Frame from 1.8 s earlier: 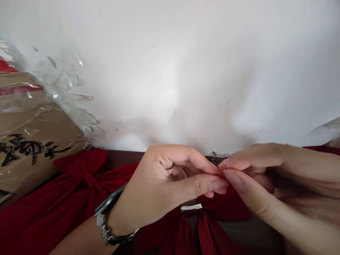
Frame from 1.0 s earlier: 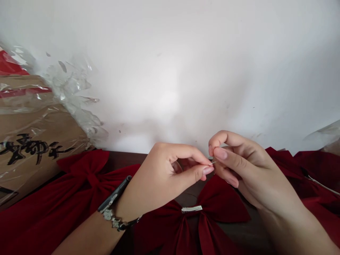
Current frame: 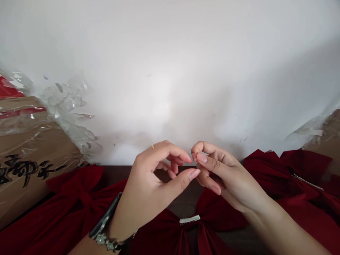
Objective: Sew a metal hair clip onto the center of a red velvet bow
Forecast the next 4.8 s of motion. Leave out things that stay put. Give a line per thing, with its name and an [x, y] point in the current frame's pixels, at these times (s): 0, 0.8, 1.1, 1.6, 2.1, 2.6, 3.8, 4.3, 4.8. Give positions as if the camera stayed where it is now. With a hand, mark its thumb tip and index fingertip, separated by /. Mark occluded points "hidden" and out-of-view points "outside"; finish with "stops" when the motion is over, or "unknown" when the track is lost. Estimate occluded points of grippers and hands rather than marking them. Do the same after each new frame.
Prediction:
red sewing thread: hidden hidden hidden hidden hidden hidden hidden [205, 175] [203, 183]
left hand: [197, 170]/[193, 168] [208, 170]/[203, 172] [206, 169]/[203, 174] [206, 173]/[205, 176] [209, 176]/[208, 178] [209, 179]/[202, 185] [190, 179]/[192, 191] [202, 188]/[195, 197] [205, 196]/[201, 194]
right hand: [196, 152]/[196, 162] [198, 154]/[196, 161] [196, 153]/[196, 163] [197, 152]/[199, 165] [197, 154]/[198, 166] [197, 159]/[195, 169] [199, 173]/[197, 177] [210, 178]/[205, 172] [202, 184]/[208, 185]

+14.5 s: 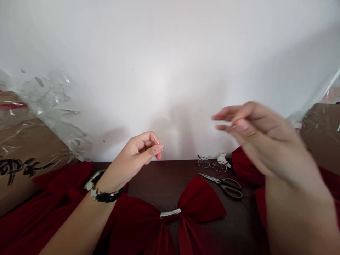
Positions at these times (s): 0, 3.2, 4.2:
red sewing thread: [163, 150] [252, 126] hidden
left hand: [163, 144]/[156, 152] [107, 120]/[88, 102] [177, 173]/[184, 173]
right hand: [222, 129]/[220, 135] [257, 111]/[256, 117] [175, 168]/[173, 167]

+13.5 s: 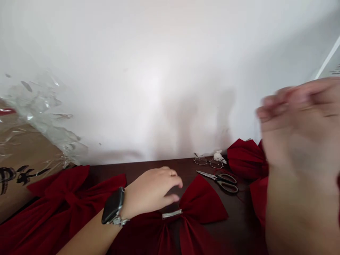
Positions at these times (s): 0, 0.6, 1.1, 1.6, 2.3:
left hand: [177, 197]/[183, 189] [170, 156]/[173, 155] [167, 158]/[169, 148] [163, 158]/[167, 159] [167, 164]/[167, 169]

